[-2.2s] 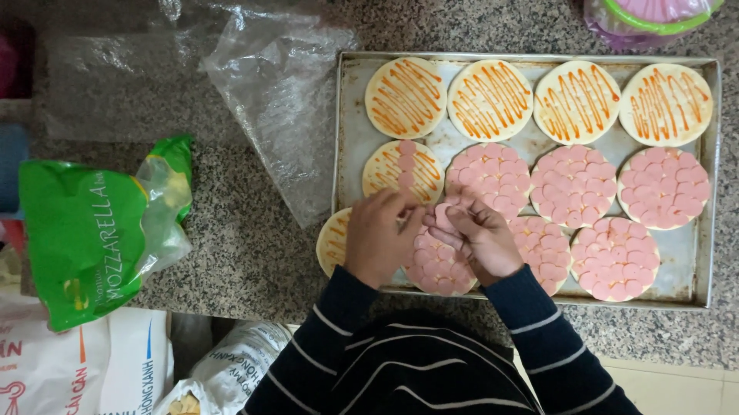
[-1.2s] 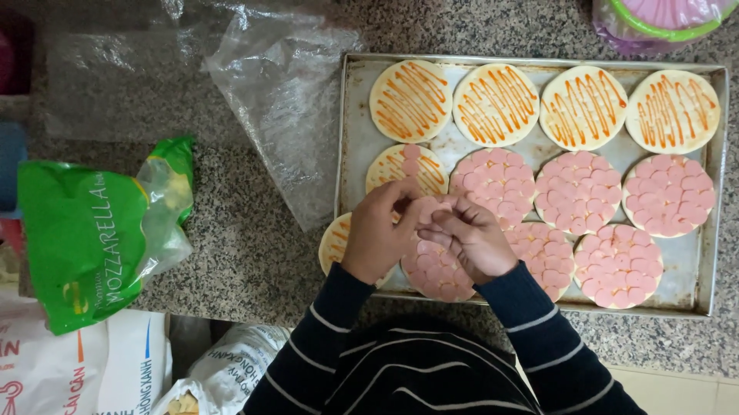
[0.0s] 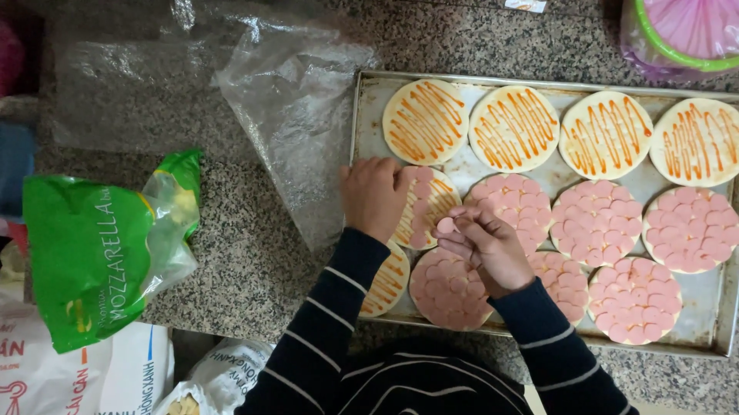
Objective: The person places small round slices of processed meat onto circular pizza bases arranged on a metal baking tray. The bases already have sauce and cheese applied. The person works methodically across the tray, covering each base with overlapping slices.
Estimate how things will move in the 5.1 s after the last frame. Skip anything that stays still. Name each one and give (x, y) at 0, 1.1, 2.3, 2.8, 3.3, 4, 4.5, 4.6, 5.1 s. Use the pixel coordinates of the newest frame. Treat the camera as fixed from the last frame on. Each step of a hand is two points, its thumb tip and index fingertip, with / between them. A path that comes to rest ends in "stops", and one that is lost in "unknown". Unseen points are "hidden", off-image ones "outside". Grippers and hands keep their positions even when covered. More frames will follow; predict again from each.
handful of pink meat slices: (447, 227) (444, 228) (447, 227) (445, 223) (446, 226) (441, 233) (443, 233) (442, 233) (428, 243)
round pink meat slice: hidden (430, 226) (397, 181) stops
round pink meat slice: hidden hidden hidden hidden (437, 220) (405, 207) (386, 199) stops
left hand: (409, 171)/(394, 179) (427, 227)/(425, 222) (390, 184)/(381, 194) (428, 212)/(423, 209) (436, 240)/(437, 232) (392, 204)/(386, 205) (386, 197)/(375, 201) (384, 197)/(373, 201) (410, 244)/(413, 234)
right hand: (457, 220)/(449, 211) (446, 221)/(435, 209) (448, 221)/(437, 211) (451, 224)/(440, 207) (451, 223)/(438, 212) (439, 235)/(433, 214) (443, 227)/(437, 223) (443, 225)/(435, 223) (421, 247)/(416, 230)

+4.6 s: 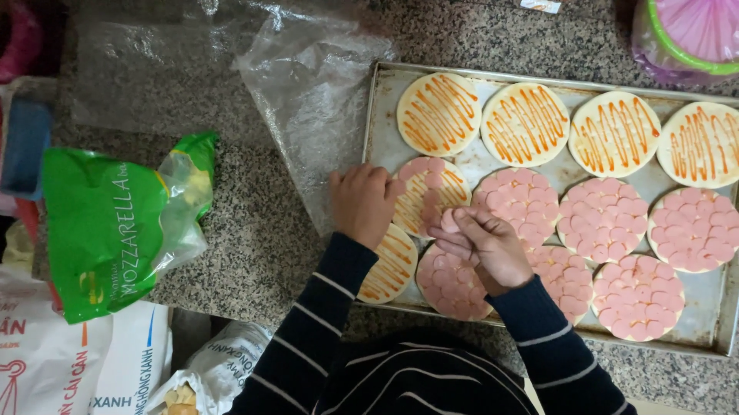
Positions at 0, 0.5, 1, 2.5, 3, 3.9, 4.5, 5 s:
handful of pink meat slices: (451, 220) (438, 231) (442, 230) hidden hidden hidden hidden hidden
round pink meat slice: hidden (426, 226) (391, 204) stops
left hand: (396, 185)/(384, 188) (421, 229)/(424, 219) (395, 204)/(391, 204) (404, 217)/(398, 218) (402, 212)/(392, 218) (420, 247)/(415, 246) (630, 323)/(613, 333) outside
right hand: (454, 213)/(445, 211) (430, 233)/(425, 217) (439, 228)/(435, 219) (448, 229)/(435, 220) (454, 227)/(440, 218) (495, 256)/(487, 258) outside outside

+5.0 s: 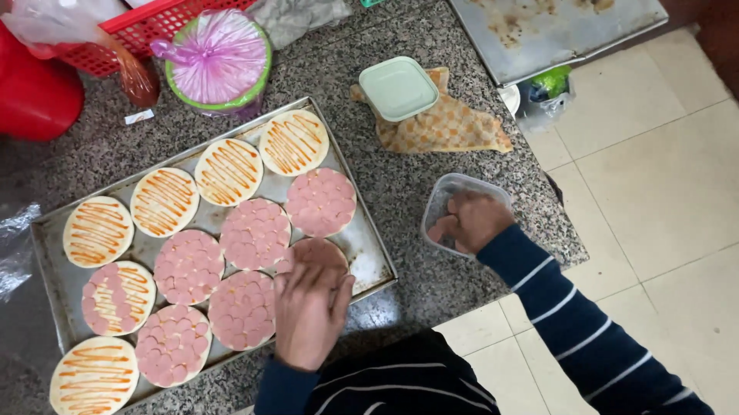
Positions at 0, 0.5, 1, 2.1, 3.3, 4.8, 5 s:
handful of pink meat slices: (442, 229) (439, 231) (449, 220) (437, 220) hidden (210, 329) (196, 327)
left hand: (351, 279)/(339, 291) (360, 270)/(355, 265) (358, 271)/(349, 273) (351, 278)/(344, 273) (307, 325)/(299, 318) (160, 338)/(155, 349) (138, 335)/(136, 349)
right hand: (442, 228)/(441, 215) (430, 227)/(449, 211) (445, 214)/(435, 218) (430, 222)/(448, 224) (325, 297)/(325, 309) (217, 310)/(220, 314) (206, 315)/(207, 318)

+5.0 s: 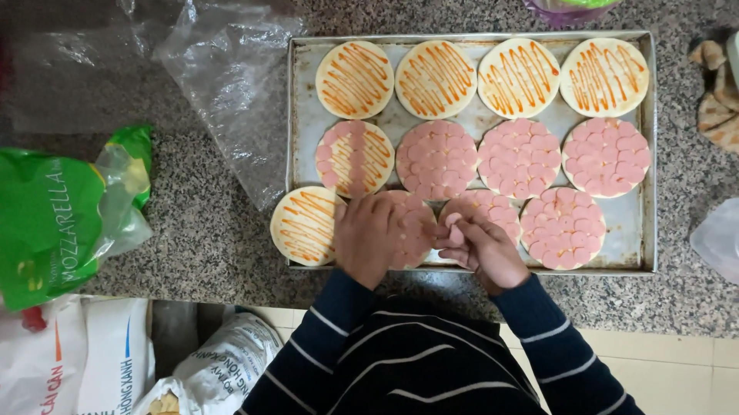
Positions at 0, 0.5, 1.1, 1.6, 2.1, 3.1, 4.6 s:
handful of pink meat slices: (454, 227) (418, 217) (396, 218) (396, 207) (394, 197) (395, 201) (397, 173)
left hand: (409, 210)/(390, 221) (406, 210)/(407, 207) (330, 194)/(325, 198) (339, 185)/(330, 191) (347, 186)/(337, 187) (377, 200)/(376, 193) (340, 133)/(332, 144)
right hand: (459, 220)/(450, 222) (427, 215)/(418, 213) (392, 211)/(384, 213) (394, 203)/(383, 191) (399, 181)/(383, 181) (396, 186)/(389, 192) (395, 170)/(398, 165)

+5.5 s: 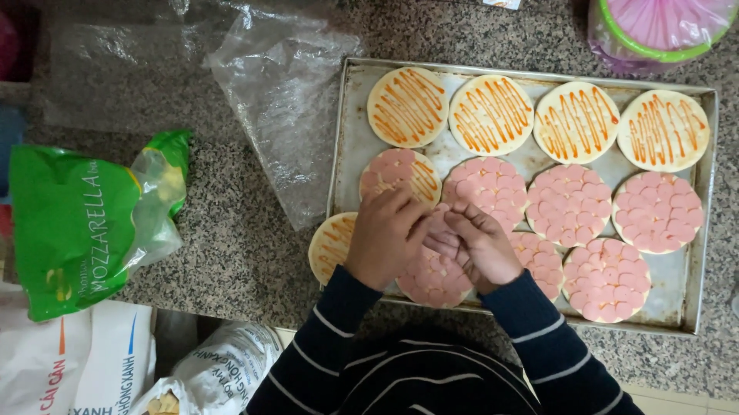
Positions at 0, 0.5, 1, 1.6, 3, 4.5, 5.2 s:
round pink meat slice: hidden hidden hidden hidden hidden (423, 224) (377, 186)
left hand: (432, 219)/(428, 214) (374, 186)/(369, 184) (386, 186)/(380, 193) (431, 222)/(427, 215) (393, 206)/(386, 208) (423, 224)/(419, 222) (384, 180)/(377, 181)
right hand: (449, 215)/(443, 211) (448, 211)/(447, 207) (453, 211)/(448, 205) (446, 212)/(443, 210) (446, 218)/(440, 216) (423, 228)/(420, 218) (431, 223)/(424, 217)

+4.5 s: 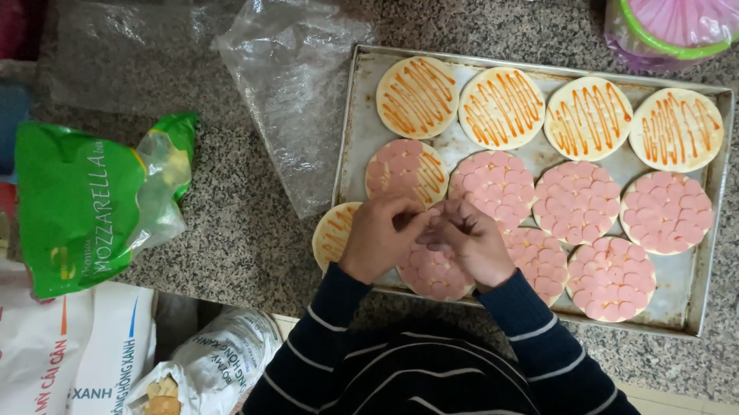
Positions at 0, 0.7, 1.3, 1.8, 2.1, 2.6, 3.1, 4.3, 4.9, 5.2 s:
handful of pink meat slices: hidden hidden hidden hidden outside outside outside outside (614, 286) (494, 258)
round pink meat slice: (430, 216) (383, 177) (385, 175) hidden hidden hidden hidden hidden hidden hidden
left hand: (429, 215)/(425, 213) (391, 170)/(384, 172) (377, 174)/(373, 173) (456, 233)/(455, 212) (598, 284)/(609, 272) outside outside outside (627, 285)/(619, 283) (421, 225)/(419, 222)
right hand: (429, 219)/(426, 209) (437, 215)/(430, 209) (441, 215)/(431, 210) (538, 254)/(523, 253) outside/(731, 325) outside outside outside (589, 289)/(574, 276) (491, 254)/(481, 240)

